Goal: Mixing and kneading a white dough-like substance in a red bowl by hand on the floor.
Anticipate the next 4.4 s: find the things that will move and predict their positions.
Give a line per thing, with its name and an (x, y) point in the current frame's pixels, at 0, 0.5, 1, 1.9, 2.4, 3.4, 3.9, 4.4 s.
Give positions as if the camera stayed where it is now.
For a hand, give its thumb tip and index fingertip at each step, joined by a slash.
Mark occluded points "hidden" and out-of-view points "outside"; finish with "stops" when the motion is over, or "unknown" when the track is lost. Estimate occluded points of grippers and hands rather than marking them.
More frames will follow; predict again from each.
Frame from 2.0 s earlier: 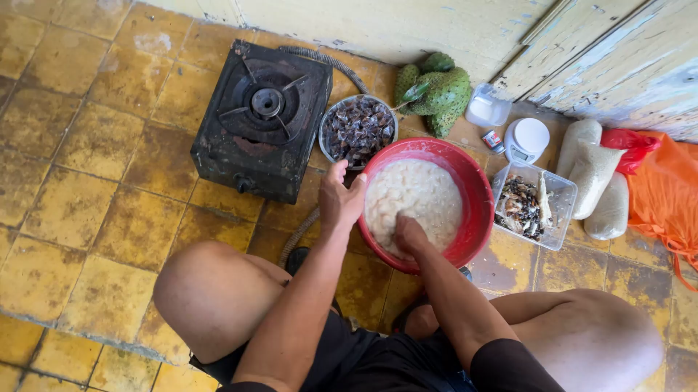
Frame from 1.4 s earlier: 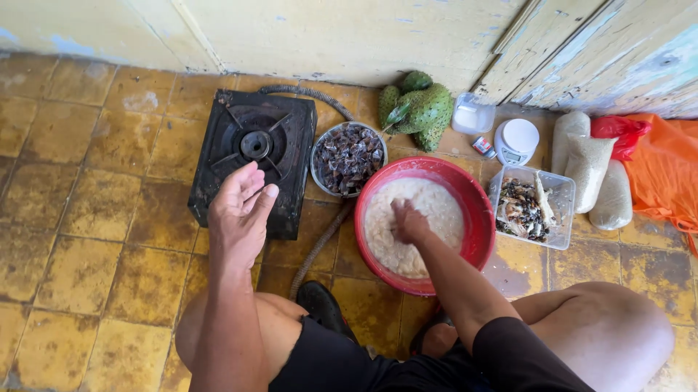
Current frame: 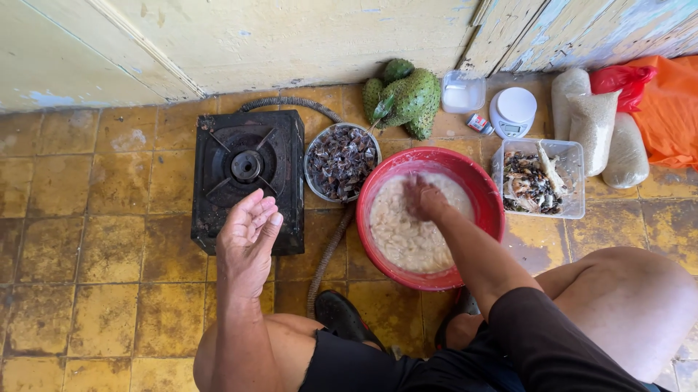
left hand: (280, 214)/(262, 192) (286, 216)/(268, 194) (289, 214)/(273, 194) (292, 216)/(277, 197) (294, 219)/(280, 199) (291, 224)/(278, 204) stops
right hand: (395, 207)/(418, 182) (403, 213)/(411, 189) (392, 231)/(391, 223) (410, 204)/(416, 195) (405, 236)/(410, 233) (400, 224)/(413, 216) (398, 249)/(405, 239) (394, 225)/(399, 206)

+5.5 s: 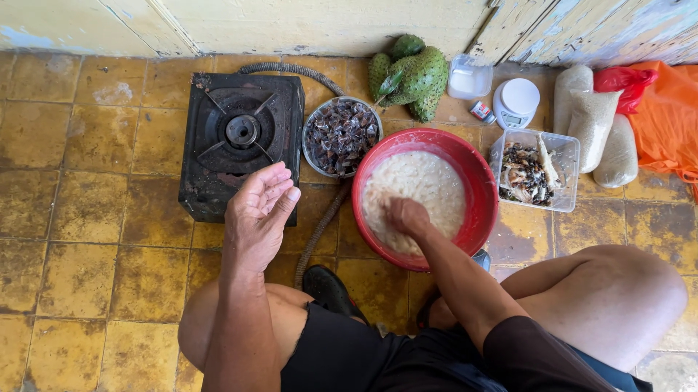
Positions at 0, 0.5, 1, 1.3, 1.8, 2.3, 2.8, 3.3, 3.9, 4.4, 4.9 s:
right hand: (390, 216)/(396, 201) (386, 209)/(382, 196) (370, 216)/(400, 177) (390, 222)/(395, 226) (397, 213)/(401, 181) (401, 195)/(408, 170) (397, 214)/(402, 214) (405, 225)/(419, 205) (374, 221)/(388, 186) (413, 200)/(411, 188) (393, 218)/(398, 205)

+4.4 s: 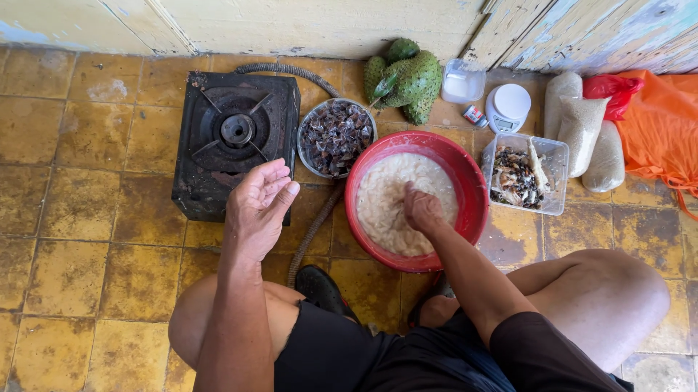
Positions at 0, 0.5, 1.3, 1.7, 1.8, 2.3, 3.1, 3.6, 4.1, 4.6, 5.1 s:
right hand: (408, 201)/(406, 190) (388, 219)/(394, 207) (394, 210)/(390, 200) (386, 205)/(384, 186) (386, 215)/(390, 214) (402, 204)/(408, 172) (399, 220)/(410, 200) (406, 212)/(418, 192) (397, 210)/(402, 204) (397, 206)/(407, 217) (397, 203)/(413, 181)

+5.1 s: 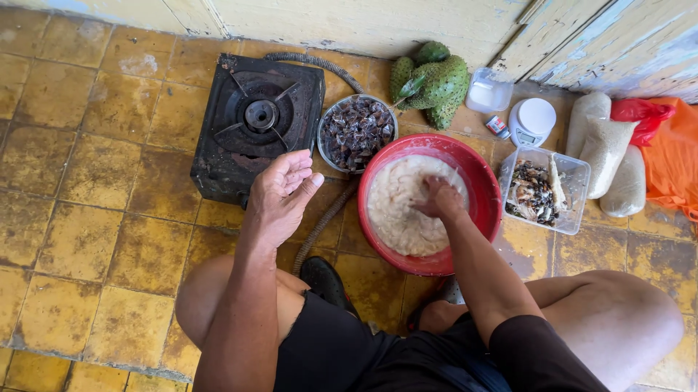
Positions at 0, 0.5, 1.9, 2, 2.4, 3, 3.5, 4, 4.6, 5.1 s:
right hand: (411, 207)/(428, 186) (402, 208)/(409, 211) (407, 228)/(409, 216) (403, 231)/(407, 228) (416, 212)/(430, 193) (396, 200)/(396, 207) (386, 245)/(376, 214) (403, 210)/(410, 202) (402, 218)/(404, 213) (380, 229)/(373, 206)

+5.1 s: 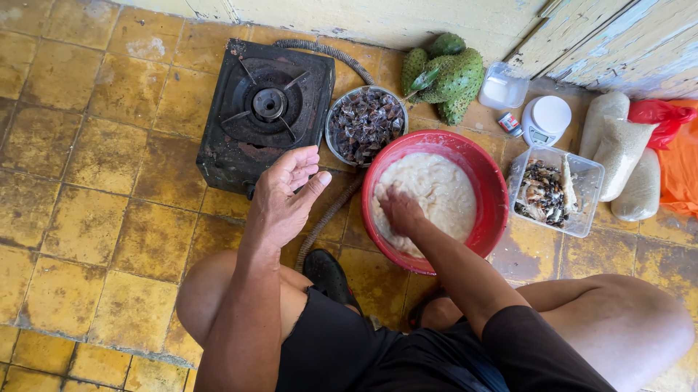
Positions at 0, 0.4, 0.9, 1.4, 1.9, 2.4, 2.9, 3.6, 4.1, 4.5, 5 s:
left hand: (330, 173)/(318, 149) (331, 173)/(319, 148) (337, 173)/(324, 149) (345, 169)/(333, 146) (345, 169)/(332, 146) (346, 170)/(334, 147) (341, 169)/(328, 146) (335, 174)/(323, 150) (336, 175)/(324, 152) (340, 177)/(328, 153) (335, 180)/(322, 154)
right hand: (387, 222)/(380, 200) (407, 200)/(406, 190) (395, 212)/(396, 206) (426, 201)/(428, 187) (413, 203)/(429, 177) (407, 218)/(414, 212) (409, 207)/(410, 203) (400, 210)/(402, 197) (422, 205)/(425, 177) (401, 219)/(409, 218) (413, 225)/(441, 203)

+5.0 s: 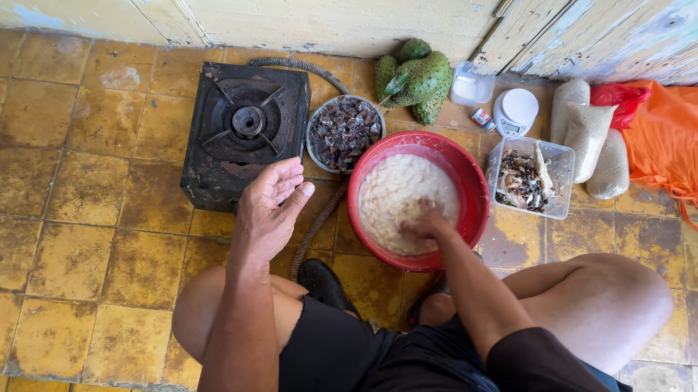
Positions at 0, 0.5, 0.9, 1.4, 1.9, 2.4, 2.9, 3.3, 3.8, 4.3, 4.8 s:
left hand: (313, 184)/(300, 161) (308, 188)/(293, 165) (311, 187)/(297, 165) (311, 187)/(298, 166) (310, 187)/(297, 164) (312, 192)/(298, 169) (323, 209)/(307, 179) (319, 197)/(302, 159) (345, 212)/(332, 177) (335, 207)/(325, 174) (295, 198)/(285, 170)
right hand: (401, 224)/(425, 200) (389, 198)/(395, 200) (379, 227)/(383, 211) (400, 217)/(416, 194) (389, 212)/(401, 205) (379, 232)/(409, 215) (370, 213)/(372, 178) (389, 224)/(379, 221) (377, 213)/(371, 183) (399, 199)/(404, 184) (395, 209)/(398, 200)

